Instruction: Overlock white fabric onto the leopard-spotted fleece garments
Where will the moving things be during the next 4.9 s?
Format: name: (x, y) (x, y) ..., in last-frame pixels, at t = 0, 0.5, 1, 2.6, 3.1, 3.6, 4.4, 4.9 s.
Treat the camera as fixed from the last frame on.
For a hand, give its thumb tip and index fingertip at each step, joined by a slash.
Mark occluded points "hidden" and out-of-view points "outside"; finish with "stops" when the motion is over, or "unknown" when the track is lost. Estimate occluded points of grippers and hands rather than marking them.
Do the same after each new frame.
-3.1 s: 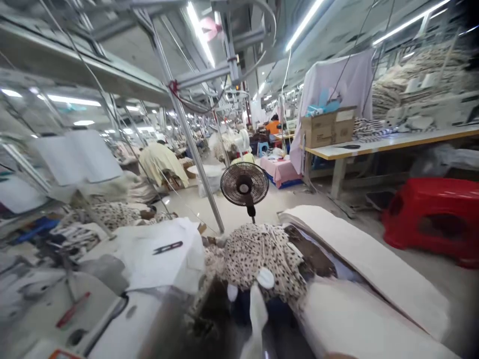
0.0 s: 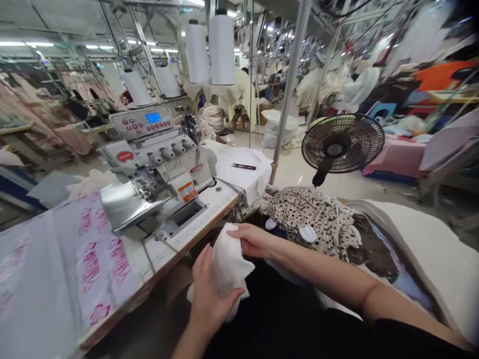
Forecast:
white fabric piece: (227, 267) (191, 269) (178, 254) (173, 241) (153, 254) stops
leopard-spotted fleece garment with white buckles: (305, 219) (305, 219) (305, 219) (305, 219) (305, 215) (274, 232) (241, 298) (246, 293)
left hand: (234, 281)/(209, 249) (162, 262)/(165, 249) (109, 214)/(102, 211) unknown
right hand: (227, 233)/(224, 233) (198, 226)/(195, 222) (163, 216)/(147, 206) (224, 271)/(222, 267) (293, 229)/(293, 226) (276, 208)/(273, 208) (242, 256)/(235, 252) (242, 253)/(237, 247)

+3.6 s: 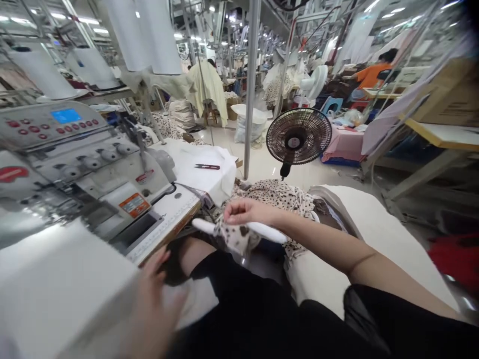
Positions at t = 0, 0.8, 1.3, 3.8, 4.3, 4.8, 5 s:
leopard-spotted fleece garment with white buckles: (239, 235) (201, 325) (205, 318) hidden hidden (210, 282) (209, 283)
left hand: (177, 290)/(157, 261) (145, 338)/(165, 319) (165, 309)/(170, 308) unknown
right hand: (231, 216)/(229, 216) (194, 280)/(191, 275) (191, 280)/(187, 271) unknown

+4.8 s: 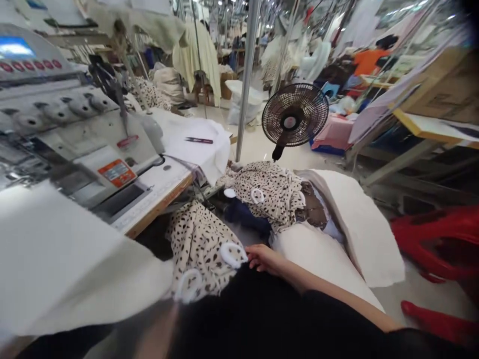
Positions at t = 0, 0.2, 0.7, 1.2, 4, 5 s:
leopard-spotted fleece garment with white buckles: (202, 249) (201, 249) (202, 241) (201, 243) hidden (238, 242)
left hand: (177, 305)/(179, 314) (184, 284)/(193, 293) (190, 277)/(187, 270) (182, 283)/(181, 271) unknown
right hand: (243, 247)/(243, 254) (237, 247)/(238, 254) (240, 247)/(236, 242) (236, 255)/(235, 248) unknown

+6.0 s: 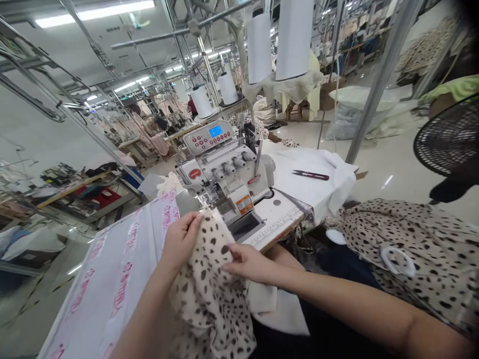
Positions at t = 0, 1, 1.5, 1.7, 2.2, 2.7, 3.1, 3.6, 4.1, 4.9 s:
white fabric piece: (266, 299) (266, 299) (266, 299) (266, 299) (266, 299) (266, 299) (266, 299) (266, 299) (266, 299) (235, 280)
leopard-spotted fleece garment with white buckles: (213, 294) (217, 271) (223, 274) (223, 273) (226, 268) (222, 259) (219, 259) (211, 256) (203, 261) (181, 249)
left hand: (201, 217)/(204, 221) (205, 220)/(209, 219) (220, 230)/(218, 212) (221, 229)/(217, 209) (225, 224)/(216, 207) (205, 216)/(204, 222) (202, 210)/(201, 214) (192, 197)/(197, 193) (182, 202)/(171, 193) (204, 296)/(189, 276)
right hand: (223, 267)/(226, 259) (227, 282)/(245, 277) (228, 282)/(248, 276) (228, 272)/(250, 268) (231, 256)/(250, 255) (240, 266)/(259, 260) (242, 273)/(260, 269) (229, 243)/(239, 247) (225, 240)/(228, 230) (234, 287)/(236, 287)

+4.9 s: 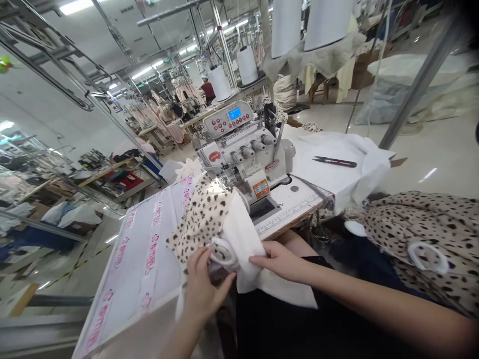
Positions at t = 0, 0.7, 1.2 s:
white fabric piece: (251, 254) (250, 255) (261, 253)
left hand: (222, 265)/(209, 247) (204, 274)/(212, 263) (235, 288)/(237, 273)
right hand: (250, 260)/(251, 260) (255, 273)/(251, 269) (266, 300)/(264, 287)

